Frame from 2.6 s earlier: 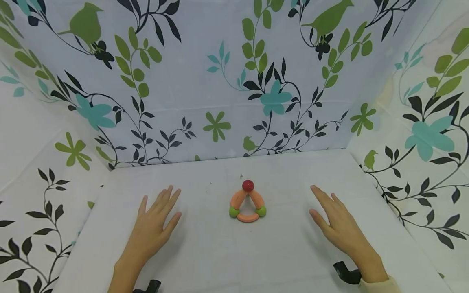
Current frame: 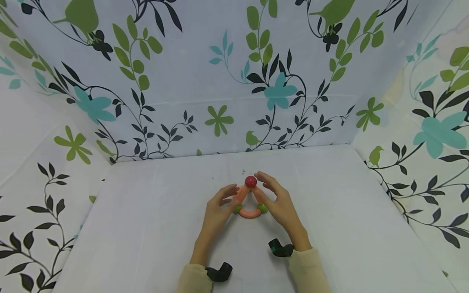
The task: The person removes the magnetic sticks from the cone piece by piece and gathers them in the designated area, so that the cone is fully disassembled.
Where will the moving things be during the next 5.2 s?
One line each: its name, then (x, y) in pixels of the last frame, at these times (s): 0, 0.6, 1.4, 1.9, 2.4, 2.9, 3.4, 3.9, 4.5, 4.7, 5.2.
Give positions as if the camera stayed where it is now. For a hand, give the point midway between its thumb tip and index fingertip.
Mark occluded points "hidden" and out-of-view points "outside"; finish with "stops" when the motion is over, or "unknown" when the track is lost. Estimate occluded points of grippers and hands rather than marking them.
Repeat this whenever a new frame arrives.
left hand: (234, 193) (239, 194) (241, 195) (240, 195) (241, 194) (241, 194) (241, 196) (242, 196) (244, 195) (247, 194) (248, 197)

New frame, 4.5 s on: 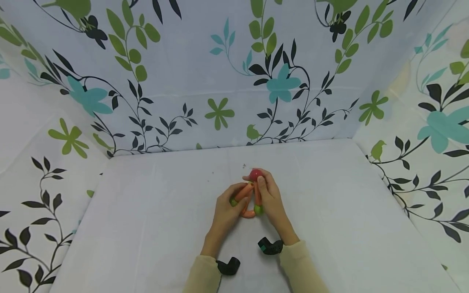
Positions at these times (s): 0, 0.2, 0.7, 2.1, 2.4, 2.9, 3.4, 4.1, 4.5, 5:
red magnetic ball: (256, 175) (253, 176) (250, 179) (271, 175) (274, 176) (283, 178) (283, 180) (282, 180) (278, 179) (278, 179)
left hand: (245, 191) (248, 190) (250, 192) (249, 195) (248, 195) (248, 196) (249, 196) (246, 196) (248, 204) (244, 206)
right hand: (251, 173) (248, 175) (246, 179) (266, 176) (270, 177) (278, 179) stops

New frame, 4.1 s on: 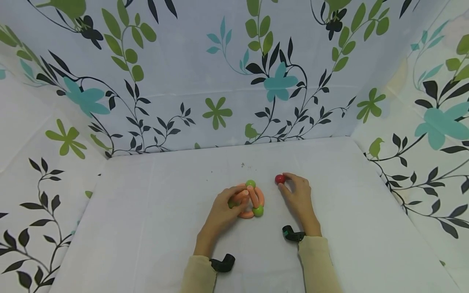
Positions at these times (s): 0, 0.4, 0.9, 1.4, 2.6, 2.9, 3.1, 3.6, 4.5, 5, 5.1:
straight orange magnetic stick: (254, 197) (254, 197) (254, 197) (254, 197) (255, 198) (259, 198) (261, 200) (265, 200) (267, 200) stops
straight orange magnetic stick: (241, 195) (241, 195) (241, 195) (240, 196) (237, 194) (233, 194) stops
left hand: (244, 195) (246, 203) (242, 205) (240, 205) (237, 198) (234, 197) (232, 197) (223, 196) (245, 212) (253, 210) (254, 210)
right hand: (277, 180) (278, 179) (277, 178) (266, 183) (251, 203) (253, 203) (254, 205) (257, 204) (261, 200) stops

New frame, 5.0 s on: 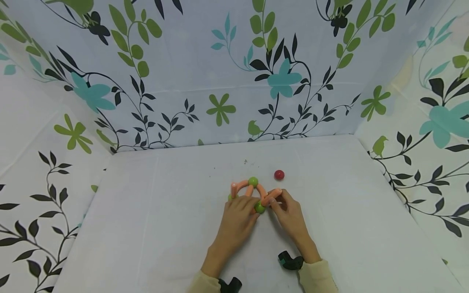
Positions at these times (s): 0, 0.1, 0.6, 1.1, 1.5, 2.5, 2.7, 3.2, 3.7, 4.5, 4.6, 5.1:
straight orange magnetic stick: (271, 196) (271, 196) (273, 196) (277, 201) (278, 203) (276, 208) (276, 208) (278, 209) (280, 208) (287, 198) (289, 197) (292, 191)
right hand: (264, 197) (265, 197) (269, 193) (273, 199) (273, 203) (267, 208) (267, 209) (270, 209) (270, 207) (279, 198) (281, 196) (286, 190)

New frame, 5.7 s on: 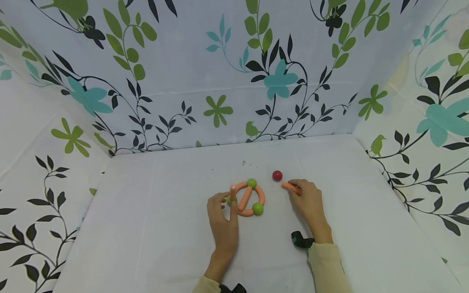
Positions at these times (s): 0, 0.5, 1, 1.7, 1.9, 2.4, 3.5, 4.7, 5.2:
straight orange magnetic stick: (233, 192) (233, 192) (233, 192) (233, 192) (233, 192) (233, 192) (233, 192) (244, 197) (244, 199)
right hand: (285, 186) (285, 187) (285, 187) (292, 188) (291, 189) (290, 184) (252, 190) (245, 197) (244, 199)

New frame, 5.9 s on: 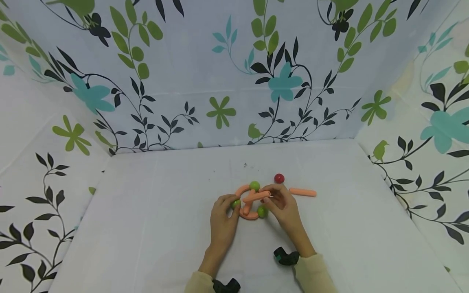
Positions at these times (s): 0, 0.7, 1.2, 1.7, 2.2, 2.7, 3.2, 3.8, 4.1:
straight orange magnetic stick: (256, 196) (275, 194) (292, 196) (302, 199) (304, 200) (304, 199) (304, 199) (302, 199) hidden
straight orange magnetic stick: (248, 207) (248, 207) (248, 207) (248, 207) (250, 201) (257, 204) (261, 209) stops
orange ring base with green balls: (251, 202) (251, 202) (251, 202) (251, 202) (252, 202) (257, 203) (260, 209) stops
left hand: (237, 201) (236, 202) (236, 202) (236, 202) (238, 204) (247, 210) (248, 211) (243, 205) (243, 199)
right hand: (259, 194) (279, 192) (296, 196) (306, 199) (308, 201) (308, 201) (308, 199) (302, 195) (284, 197)

